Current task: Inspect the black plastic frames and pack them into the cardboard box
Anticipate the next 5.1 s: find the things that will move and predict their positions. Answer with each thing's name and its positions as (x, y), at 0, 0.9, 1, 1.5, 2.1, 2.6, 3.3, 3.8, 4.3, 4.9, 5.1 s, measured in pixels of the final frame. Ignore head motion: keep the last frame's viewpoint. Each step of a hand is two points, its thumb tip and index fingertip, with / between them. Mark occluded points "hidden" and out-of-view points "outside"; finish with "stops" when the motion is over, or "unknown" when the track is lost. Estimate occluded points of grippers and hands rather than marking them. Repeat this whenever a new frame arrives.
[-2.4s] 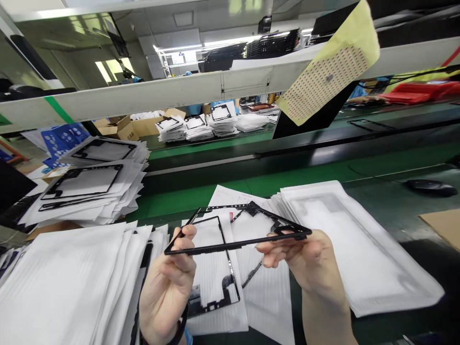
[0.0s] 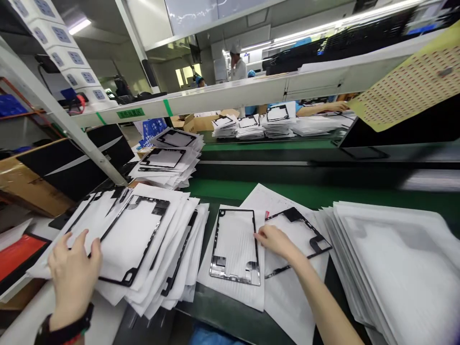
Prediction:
black plastic tablet frame: (235, 244) (268, 217) (261, 220) (250, 221) (265, 263) (259, 262) (253, 261) (250, 259) (258, 244) (285, 250) (286, 250)
left hand: (106, 239)/(100, 235) (224, 240)/(230, 234) (220, 231)/(227, 229) (206, 235)/(214, 231) (217, 262)/(229, 261) (221, 258)/(229, 257) (213, 257)/(218, 251) (218, 222)/(215, 238) (220, 223)/(216, 223) (220, 232)/(223, 226) (221, 232)/(225, 225)
right hand: (254, 234)/(257, 239) (272, 240)/(270, 246) (265, 246)/(262, 251) (298, 238)/(303, 214) (299, 270)/(294, 254) (298, 279)/(292, 257) (300, 272)/(289, 259) (291, 225)/(280, 229) (306, 238)/(301, 241) (314, 237)/(314, 240) (313, 237)/(314, 240)

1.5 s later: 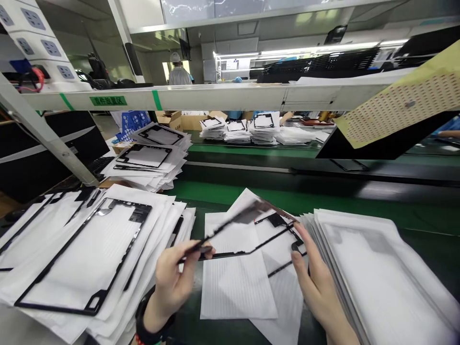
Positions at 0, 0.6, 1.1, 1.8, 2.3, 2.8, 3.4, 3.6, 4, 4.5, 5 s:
black plastic tablet frame: (246, 232) (267, 283) (262, 284) (255, 282) (249, 277) (256, 259) (283, 265) (284, 264) (274, 252) (292, 260) (315, 286)
left hand: (199, 250)/(208, 246) (215, 287)/(229, 285) (225, 287)/(232, 283) (210, 280)/(217, 273) (211, 233)/(208, 252) (212, 233)/(208, 234) (212, 244)/(216, 237) (213, 243)/(219, 237) (211, 238)/(217, 234) (228, 243)/(237, 243) (263, 287)/(278, 302)
right hand: (291, 249)/(294, 224) (296, 287)/(292, 269) (298, 297)/(290, 272) (299, 290)/(289, 276) (289, 239)/(276, 240) (305, 253)/(299, 255) (310, 251)/(310, 253) (309, 250)/(309, 252) (322, 251)/(315, 257) (335, 264)/(317, 265) (315, 247)/(300, 259)

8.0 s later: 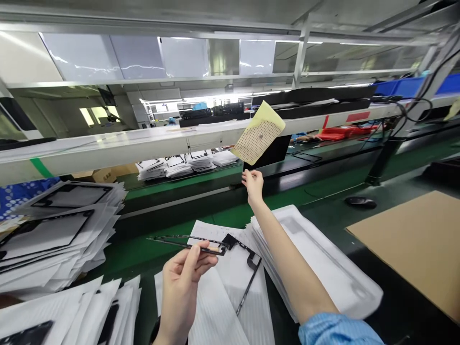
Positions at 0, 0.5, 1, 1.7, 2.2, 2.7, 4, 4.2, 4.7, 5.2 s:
black plastic tablet frame: (188, 245) (169, 249) (142, 260) (124, 279) (126, 277) (128, 274) (146, 264) (149, 254) (163, 233) (144, 204)
left hand: (201, 245)/(207, 243) (185, 243)/(187, 243) (168, 262)/(173, 251) (154, 277)/(161, 258) unknown
right hand: (244, 167)/(243, 167) (256, 162)/(258, 162) (256, 164)/(257, 162) (255, 163)/(255, 160) (256, 165)/(256, 162) (182, 246)/(173, 246) (180, 282)/(158, 260) (185, 256)/(161, 237) (198, 241)/(184, 239) (222, 250)/(193, 225)

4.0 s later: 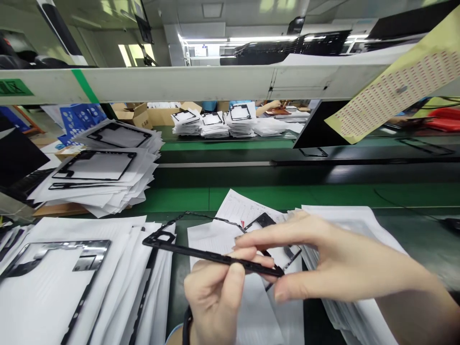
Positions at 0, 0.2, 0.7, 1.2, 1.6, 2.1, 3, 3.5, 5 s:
black plastic tablet frame: (210, 244) (212, 232) (226, 208) (280, 177) hidden hidden hidden hidden (317, 173)
left hand: (237, 258)/(258, 255) (233, 239)/(252, 234) (210, 208)/(215, 211) (172, 245)/(151, 218) unknown
right hand: (267, 295)/(233, 252) (265, 253)/(243, 224) (284, 237)/(259, 226) unknown

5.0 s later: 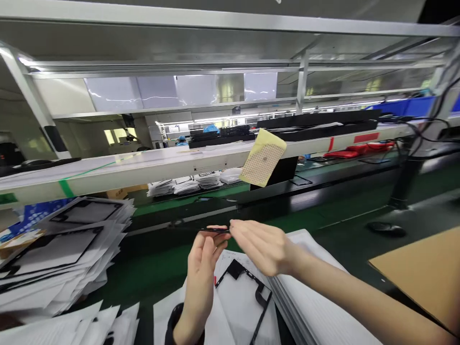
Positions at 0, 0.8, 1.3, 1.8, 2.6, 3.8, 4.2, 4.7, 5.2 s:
black plastic tablet frame: (203, 218) (215, 213) (195, 226) (190, 229) (186, 231) (187, 239) (183, 247) (191, 253) (212, 232)
left hand: (208, 231)/(213, 231) (227, 221)/(229, 224) (209, 229)/(213, 231) (202, 234)/(207, 236) (197, 235)/(204, 238) (205, 249)/(214, 249) (203, 249)/(214, 252) (201, 251)/(211, 253) (224, 214)/(217, 227)
right hand: (247, 242)/(229, 236) (267, 179)/(265, 178) (268, 185)/(271, 182) (265, 185)/(268, 183) (269, 182)/(269, 185) (217, 238)/(215, 247) (206, 244)/(198, 250) (210, 234)/(206, 241) (263, 182)/(270, 188)

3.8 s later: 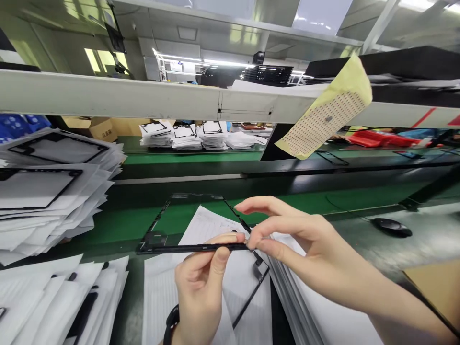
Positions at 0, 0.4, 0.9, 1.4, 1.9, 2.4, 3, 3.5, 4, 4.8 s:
black plastic tablet frame: (198, 225) (190, 239) (202, 246) (233, 216) (274, 160) (269, 155) (264, 208) (218, 224) (179, 262) (166, 263)
left hand: (226, 246)/(236, 242) (226, 249)/(238, 249) (219, 250)/(234, 252) (255, 193)/(239, 208) (298, 149)/(294, 150) (298, 144)/(294, 150) (273, 163)/(272, 187) (210, 225)/(226, 260) (169, 281)/(199, 305) (155, 281)/(196, 294)
right hand: (255, 239)/(249, 252) (235, 246)/(220, 257) (245, 233)/(236, 243) (312, 154)/(313, 165) (327, 159)/(332, 160) (316, 152)/(308, 155) (319, 183)/(317, 188) (280, 294)/(267, 299) (264, 342)/(224, 332) unknown

